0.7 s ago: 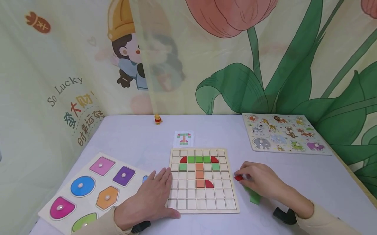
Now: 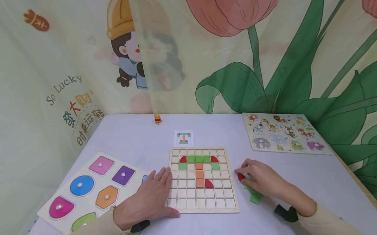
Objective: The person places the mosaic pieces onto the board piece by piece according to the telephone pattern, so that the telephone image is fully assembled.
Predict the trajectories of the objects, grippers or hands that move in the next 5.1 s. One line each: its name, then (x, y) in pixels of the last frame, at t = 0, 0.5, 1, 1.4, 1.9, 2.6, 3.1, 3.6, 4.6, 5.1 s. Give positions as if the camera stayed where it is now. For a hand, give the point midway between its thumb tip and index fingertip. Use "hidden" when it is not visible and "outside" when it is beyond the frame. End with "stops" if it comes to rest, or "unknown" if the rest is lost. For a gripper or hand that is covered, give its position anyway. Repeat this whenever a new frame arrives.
red quarter-circle mosaic piece: (241, 177) (240, 177) (238, 175) (215, 174) (197, 183) (193, 183) stops
right hand: (237, 179) (237, 180) (235, 177) (212, 177) (194, 187) (190, 187) (189, 187) (188, 187) (225, 174) (247, 185)

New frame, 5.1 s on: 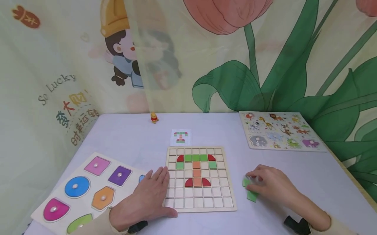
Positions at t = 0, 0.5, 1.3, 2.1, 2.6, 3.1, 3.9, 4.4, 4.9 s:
light green square mosaic piece: (246, 182) (246, 183) (243, 179) (193, 188) (188, 192) stops
right hand: (244, 184) (243, 186) (239, 181) (190, 191) (186, 196) (184, 194) (234, 177) (250, 194) (256, 194)

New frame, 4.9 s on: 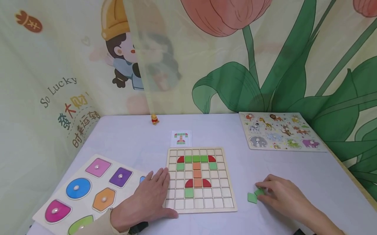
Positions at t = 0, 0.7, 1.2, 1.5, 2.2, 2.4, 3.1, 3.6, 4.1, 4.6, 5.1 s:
light green square mosaic piece: (259, 193) (258, 193) (256, 185) (237, 180) (199, 191) stops
right hand: (256, 195) (256, 195) (253, 188) (234, 183) (197, 193) (196, 194) (198, 193) (230, 184) (249, 193) (248, 200) (247, 197)

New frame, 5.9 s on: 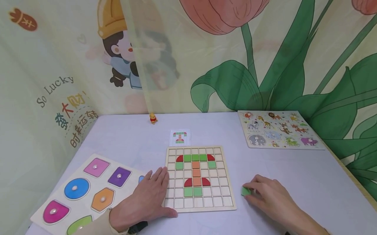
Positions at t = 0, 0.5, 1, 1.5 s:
light green square mosaic piece: (246, 191) (220, 190) (208, 191) (207, 192)
right hand: (243, 194) (218, 193) (205, 194) (204, 195)

